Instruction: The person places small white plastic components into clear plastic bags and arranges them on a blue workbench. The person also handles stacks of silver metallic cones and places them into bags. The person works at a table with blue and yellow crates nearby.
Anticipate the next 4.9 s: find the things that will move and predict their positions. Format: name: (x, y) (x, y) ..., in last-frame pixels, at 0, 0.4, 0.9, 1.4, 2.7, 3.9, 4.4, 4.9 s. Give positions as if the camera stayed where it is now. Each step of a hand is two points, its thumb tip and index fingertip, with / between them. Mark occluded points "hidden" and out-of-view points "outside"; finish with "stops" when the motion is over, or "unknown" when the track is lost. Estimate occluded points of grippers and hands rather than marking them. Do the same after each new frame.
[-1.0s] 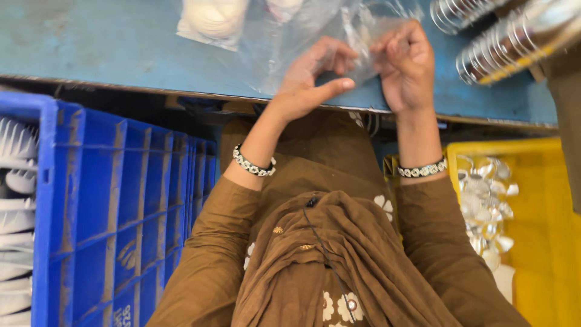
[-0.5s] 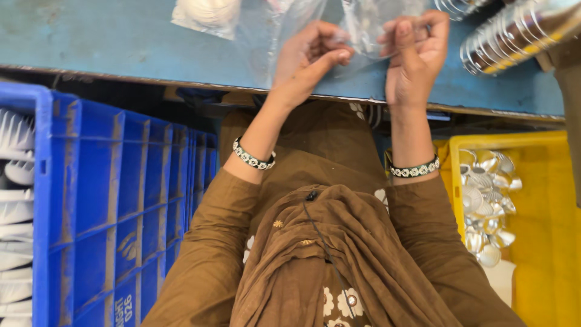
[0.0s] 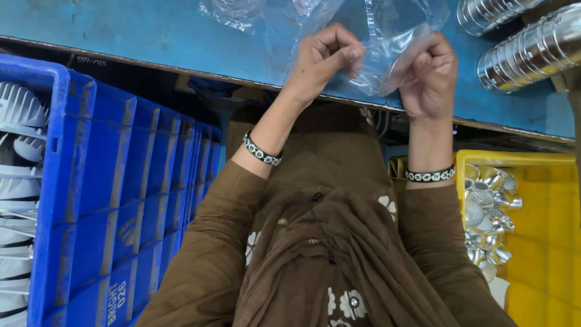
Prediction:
small clear plastic bag: (395, 45) (390, 38) (391, 37) (424, 51) (409, 84) (400, 80) (396, 84) (392, 91)
small clear plastic bag: hidden hidden hidden (395, 24) (431, 19) (425, 33) (431, 24) (403, 24)
clear round disc: (399, 32) (388, 39) (382, 39) hidden hidden hidden hidden hidden
clear round disc: hidden hidden hidden (398, 25) hidden hidden (421, 24) (394, 35)
left hand: (358, 52)/(358, 52) (364, 44)/(347, 42) (367, 51)/(364, 44) (153, 58)/(163, 57) (413, 38)/outside (420, 21)/(416, 15) outside (354, 11)/(363, 7)
right hand: (423, 55)/(417, 52) (428, 41)/(430, 37) (442, 37)/(434, 35) (453, 36)/(446, 36) (460, 33)/(457, 39) (445, 36)/(442, 43) (428, 28)/(433, 17) (419, 37)/(430, 27)

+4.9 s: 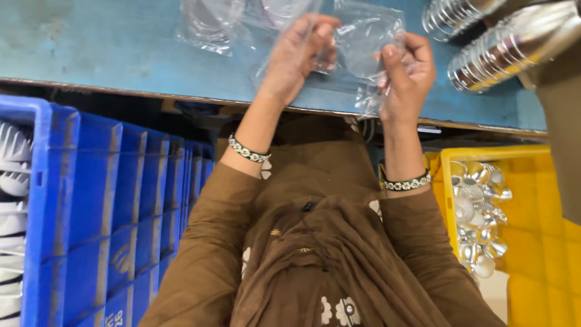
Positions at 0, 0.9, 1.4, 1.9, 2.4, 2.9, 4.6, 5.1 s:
small clear plastic bag: (369, 100) (371, 102) (373, 94) (353, 103) (366, 112) (369, 119) hidden hidden
small clear plastic bag: (368, 38) (362, 50) (371, 53) (360, 88) (380, 108) (381, 108) hidden hidden
clear round disc: (365, 47) (361, 55) (295, 100) (160, 2) (206, 4) (206, 4) hidden hidden
large clear plastic bag: (277, 23) (277, 23) (277, 23) (277, 23) (277, 23) (277, 23) hidden (294, 31)
left hand: (323, 28)/(332, 24) (342, 51)/(344, 45) (254, 103)/(254, 101) (133, 18)/(140, 21) outside (357, 151)/(391, 125) unknown
right hand: (387, 47)/(398, 37) (392, 52)/(402, 51) (410, 44)/(419, 57) (389, 58)/(397, 63) (396, 59)/(405, 69) (407, 66)/(371, 76) (345, 45)/(351, 43) (340, 52)/(345, 52)

